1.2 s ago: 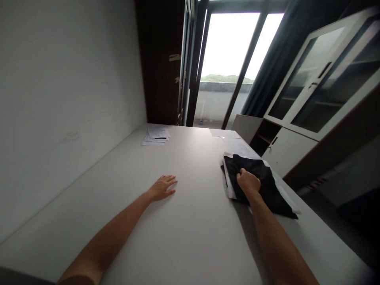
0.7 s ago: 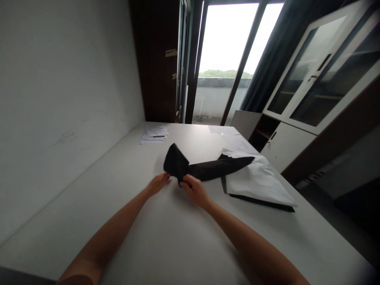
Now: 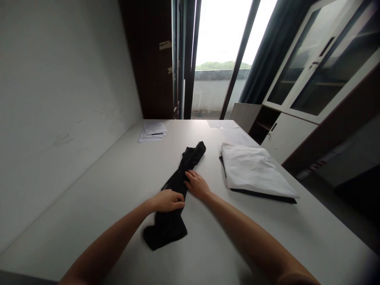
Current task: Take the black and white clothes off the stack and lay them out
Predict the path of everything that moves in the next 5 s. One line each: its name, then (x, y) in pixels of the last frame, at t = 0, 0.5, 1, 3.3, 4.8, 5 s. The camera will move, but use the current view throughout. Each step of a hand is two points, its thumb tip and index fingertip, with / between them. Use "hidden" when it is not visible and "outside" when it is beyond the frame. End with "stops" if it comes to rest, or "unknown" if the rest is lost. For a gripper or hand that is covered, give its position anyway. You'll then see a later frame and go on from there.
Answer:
plain black garment: (175, 194) (116, 181) (95, 197) stops
large white garment: (254, 170) (254, 170) (254, 170) hidden (104, 184) (104, 187)
left hand: (184, 205)/(183, 206) (110, 183)/(103, 187) (124, 166)/(122, 162) unknown
right hand: (187, 180)/(185, 171) (186, 182)/(183, 178) (186, 184)/(183, 179) (200, 173)/(198, 169) (195, 179)/(193, 176) (202, 171)/(200, 171)

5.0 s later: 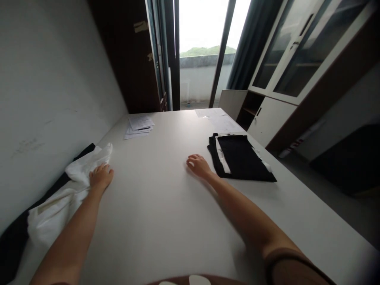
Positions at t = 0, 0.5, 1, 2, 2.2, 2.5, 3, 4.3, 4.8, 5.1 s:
black garment with white logo: (242, 157) (245, 156) (192, 154) (109, 195) (95, 196) (88, 178) stops
white shorts: (222, 157) (222, 157) (222, 157) (222, 157) (222, 157) (241, 156) (171, 166) (113, 189) (114, 171) (114, 171)
black trousers: (215, 160) (215, 160) (215, 160) (215, 160) (215, 160) (215, 160) (215, 160) (215, 160) (241, 153) (175, 177)
left hand: (111, 169)/(110, 165) (120, 163)/(119, 159) (136, 163)/(139, 162) (124, 175)/(128, 166) (102, 178)/(109, 169) (116, 173)/(120, 170) (141, 160)/(145, 157) (117, 166)/(114, 161) (128, 160)/(131, 159) (149, 152)/(153, 153)
right hand: (190, 161)/(189, 162) (226, 150)/(228, 151) (171, 183)/(174, 185) (215, 149)/(215, 149) (224, 149)/(228, 146) (230, 148)/(229, 148) (164, 199)/(164, 199) (217, 149)/(224, 145) (210, 143)/(209, 145) (171, 219)/(173, 217)

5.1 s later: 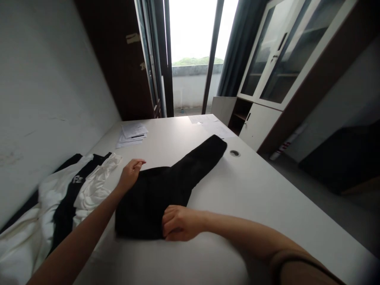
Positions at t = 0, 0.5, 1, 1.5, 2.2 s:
black trousers: (169, 188) (168, 209) (170, 200) (144, 212) (108, 208)
left hand: (141, 163)/(146, 163) (188, 196)/(192, 195) (207, 196)/(209, 185) (147, 180)/(152, 171) (114, 179)/(118, 173)
right hand: (166, 239)/(168, 236) (177, 283)/(175, 269) (188, 284)/(187, 279) (167, 249)/(168, 252) (111, 273)/(104, 268)

